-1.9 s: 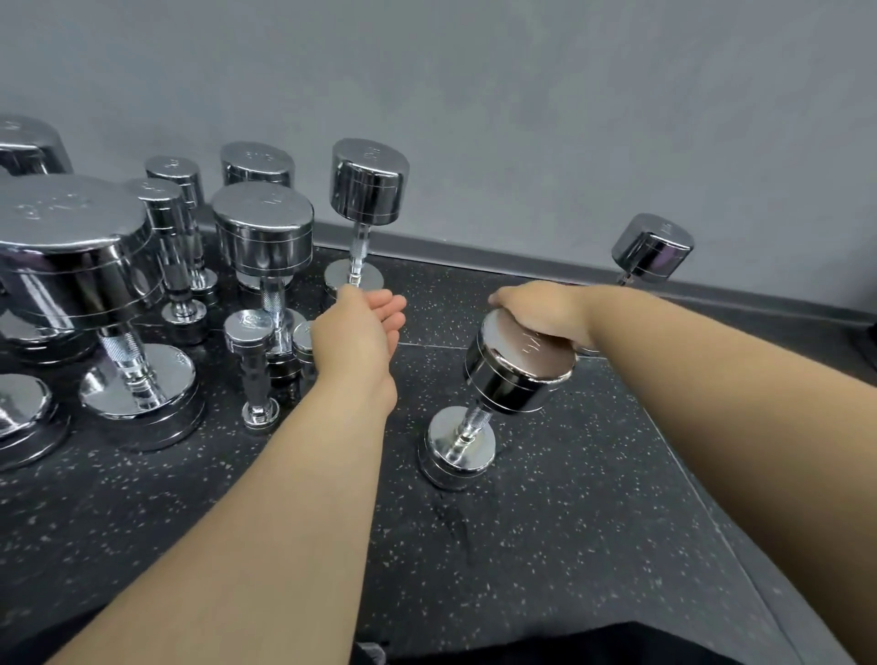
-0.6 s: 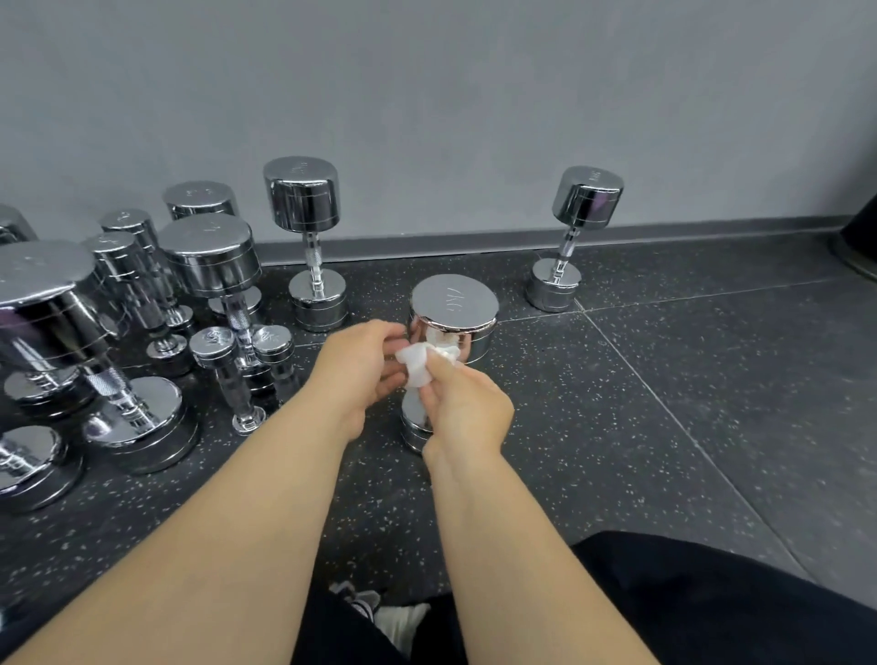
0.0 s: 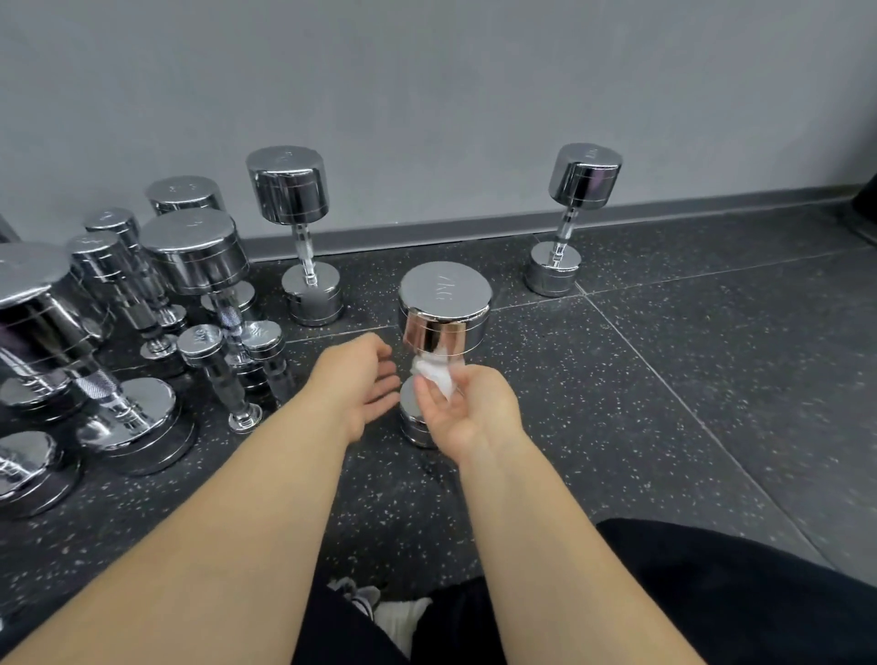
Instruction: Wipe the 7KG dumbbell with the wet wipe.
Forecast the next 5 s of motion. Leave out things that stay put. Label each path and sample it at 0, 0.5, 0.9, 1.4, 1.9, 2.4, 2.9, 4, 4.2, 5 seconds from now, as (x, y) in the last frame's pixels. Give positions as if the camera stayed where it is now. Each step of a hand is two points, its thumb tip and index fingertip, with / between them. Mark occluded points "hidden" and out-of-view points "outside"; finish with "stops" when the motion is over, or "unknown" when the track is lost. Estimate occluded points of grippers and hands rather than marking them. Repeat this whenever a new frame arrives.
white wet wipe: (434, 374) (426, 368) (419, 362) (411, 356) (437, 369) (493, 347) hidden (439, 256) (449, 264) (394, 306)
left hand: (386, 349)/(396, 349) (388, 319)/(399, 314) (413, 303)/(416, 304) (411, 340)/(420, 338) (435, 383)/(436, 359) (443, 364)/(438, 367) (391, 317)/(398, 315) (426, 240)/(430, 251) (435, 258)/(444, 263) (388, 321)/(404, 346)
right hand: (434, 370)/(422, 351) (462, 265)/(445, 283) (443, 251)/(443, 275) (464, 274)/(449, 282) (473, 344)/(441, 350) (496, 353)/(489, 344) (479, 284)/(457, 294) (480, 216)/(432, 234) (500, 204)/(450, 221) (479, 291)/(480, 278)

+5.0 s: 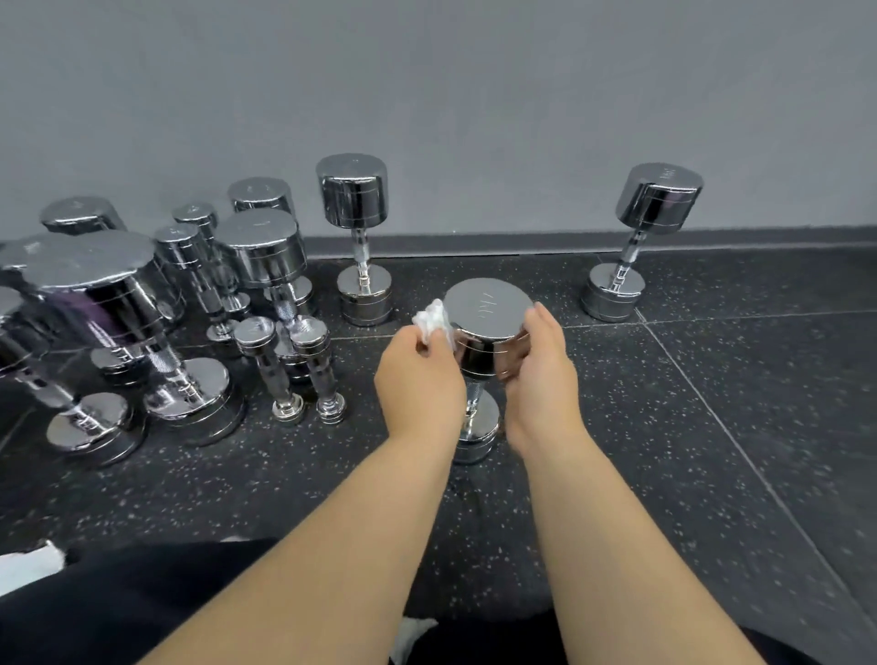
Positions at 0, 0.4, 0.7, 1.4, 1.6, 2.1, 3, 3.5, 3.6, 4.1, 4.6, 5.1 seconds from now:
chrome 7KG dumbbell: (477, 377) (477, 375) (472, 376) (507, 374) (538, 364) (562, 426) (565, 397) (560, 389) (561, 384) (561, 384) (556, 369) (556, 357)
white wet wipe: (433, 321) (437, 312) (439, 307) (503, 370) (534, 355) (611, 417) (614, 395) (604, 387) (607, 389) (605, 390) (601, 377) (595, 362)
left hand: (426, 335)/(439, 363) (436, 348)/(460, 344) (445, 325)/(454, 326) (496, 367)/(512, 378) (521, 357)/(529, 372) (619, 428)/(598, 417) (620, 403)/(590, 404) (605, 396)/(594, 389) (604, 382)/(593, 384) (584, 394)/(593, 393) (596, 376)/(580, 367) (559, 371)/(575, 347)
right hand: (523, 314)/(526, 300) (509, 309)/(503, 303) (512, 313)/(506, 313) (544, 311)/(544, 316) (578, 281)/(573, 311) (660, 405)/(639, 420) (640, 365)/(632, 375) (638, 350)/(635, 372) (637, 342)/(641, 370) (639, 344)/(650, 368) (633, 337)/(626, 360) (631, 318)/(632, 340)

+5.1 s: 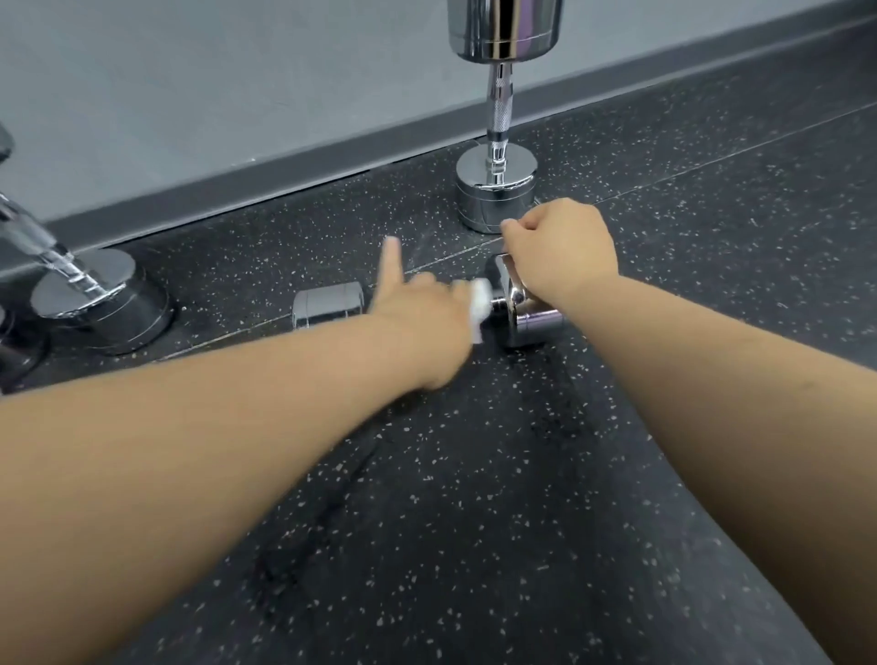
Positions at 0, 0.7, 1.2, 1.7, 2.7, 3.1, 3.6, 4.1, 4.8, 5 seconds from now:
chrome 7KG dumbbell: (429, 311) (433, 310) (434, 307) (429, 285) (434, 301) (454, 376) (481, 480) (477, 446) (472, 438) (457, 427)
white wet wipe: (480, 306) (439, 296) (402, 309) (400, 301) (399, 317) (446, 391) (431, 549) (422, 489) (432, 498) (453, 465)
left hand: (425, 338)/(448, 290) (388, 299)/(407, 301) (407, 321)/(385, 282) (337, 223)/(337, 275) (343, 247)/(349, 263) (366, 449)/(368, 348) (382, 620)/(369, 445) (381, 562)/(323, 428) (295, 406)/(355, 448) (290, 353)/(356, 406)
right hand: (517, 219)/(525, 255) (532, 203)/(541, 246) (427, 287)/(413, 268) (411, 274)/(414, 299) (418, 305)/(393, 296) (474, 368)/(469, 375) (425, 500)/(422, 522) (444, 435)/(419, 407) (312, 401)/(373, 453) (350, 344)/(379, 431)

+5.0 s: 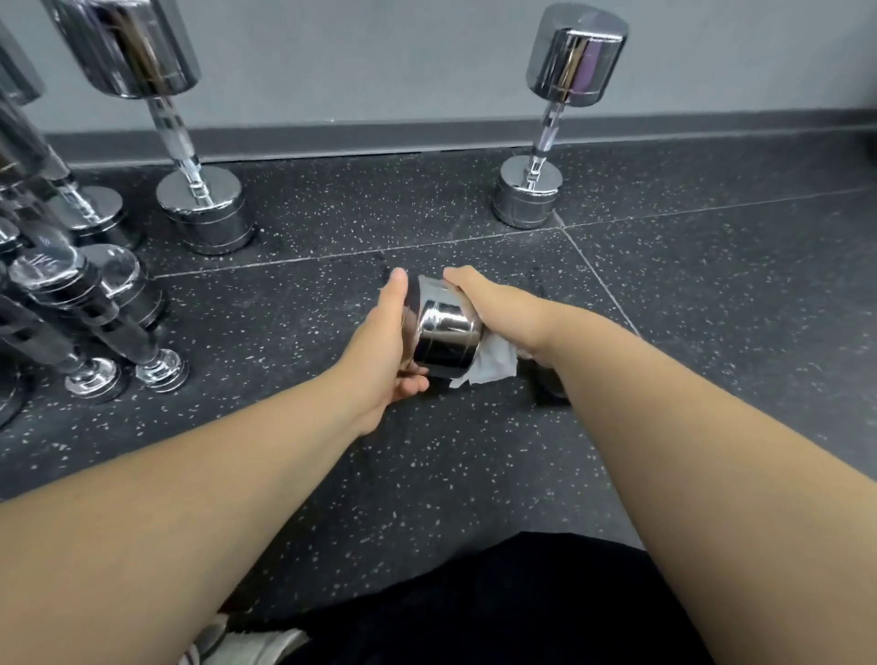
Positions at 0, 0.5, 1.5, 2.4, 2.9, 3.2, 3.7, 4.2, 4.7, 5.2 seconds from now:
chrome 7KG dumbbell: (491, 346) (621, 313) (430, 345) (376, 350) stops
white wet wipe: (491, 362) (634, 333) (488, 373) (375, 219) (348, 222) (424, 231) (383, 212) (421, 263) (485, 251) (328, 243)
left hand: (406, 271)/(431, 318) (616, 203)/(587, 232) (394, 199)/(416, 271) (299, 217)/(341, 232) (366, 226)/(366, 198) (420, 282)/(443, 271) (337, 215)/(384, 213) (400, 359)/(427, 324) (451, 328)/(462, 293) (303, 238)/(359, 250)
right hand: (441, 274)/(444, 336) (638, 171)/(596, 220) (419, 209)/(408, 233) (431, 235)/(374, 203) (399, 237)/(395, 122) (429, 214)/(397, 221) (515, 201)/(406, 217) (540, 203)/(410, 212) (547, 222)/(421, 225) (516, 231)/(418, 230)

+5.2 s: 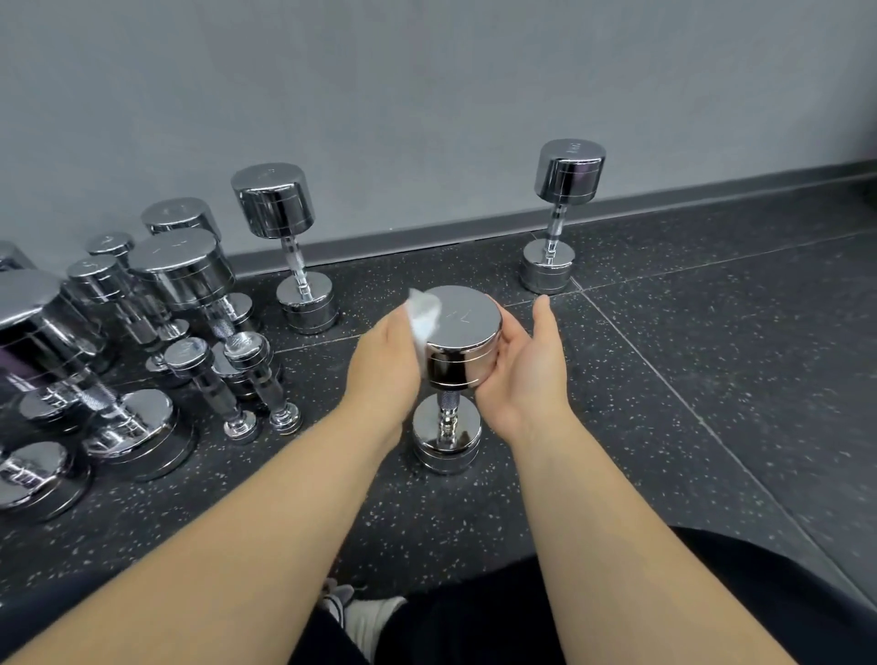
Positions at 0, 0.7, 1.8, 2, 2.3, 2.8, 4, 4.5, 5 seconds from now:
white wet wipe: (422, 315) (425, 327) (459, 294) (477, 300) (499, 333) (491, 369) (458, 297) (431, 345) (407, 387)
left hand: (409, 314)/(439, 318) (385, 315)/(382, 297) (473, 366)/(433, 309) (465, 366)/(439, 311) (462, 369)/(440, 316) (460, 368)/(442, 314) (445, 296)/(440, 296) (402, 312)/(407, 333) (396, 355)/(407, 356)
right hand: (535, 299)/(471, 303) (460, 315)/(424, 297) (450, 266)/(432, 289) (487, 281)/(463, 291) (499, 319)/(467, 323) (488, 367)/(464, 358) (473, 268)/(470, 253) (483, 309)/(469, 276) (483, 311)/(471, 299)

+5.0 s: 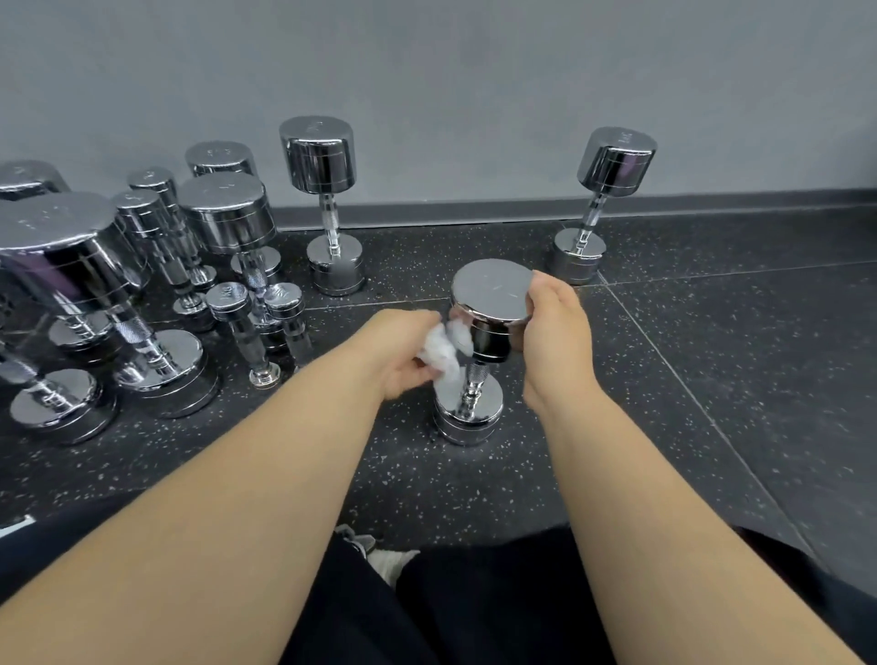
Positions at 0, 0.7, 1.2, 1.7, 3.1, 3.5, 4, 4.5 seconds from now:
chrome 7KG dumbbell: (481, 358) (481, 360) (481, 360) (481, 360) (481, 360) (496, 359) (487, 359) (654, 221)
white wet wipe: (444, 355) (477, 370) (529, 355) (529, 347) (502, 273) (533, 281) (529, 283) (716, 157)
left hand: (437, 322)/(449, 325) (456, 381)/(473, 361) (449, 366)/(463, 357) (434, 333)/(448, 323) (432, 293)/(445, 280) (484, 266)/(510, 297) (515, 272)/(516, 296) (698, 150)/(684, 180)
right hand: (532, 288)/(519, 275) (514, 356)/(480, 359) (556, 354)/(526, 342) (550, 331)/(525, 322) (505, 265)/(500, 251) (529, 277)/(518, 307) (511, 285)/(499, 299) (701, 154)/(682, 164)

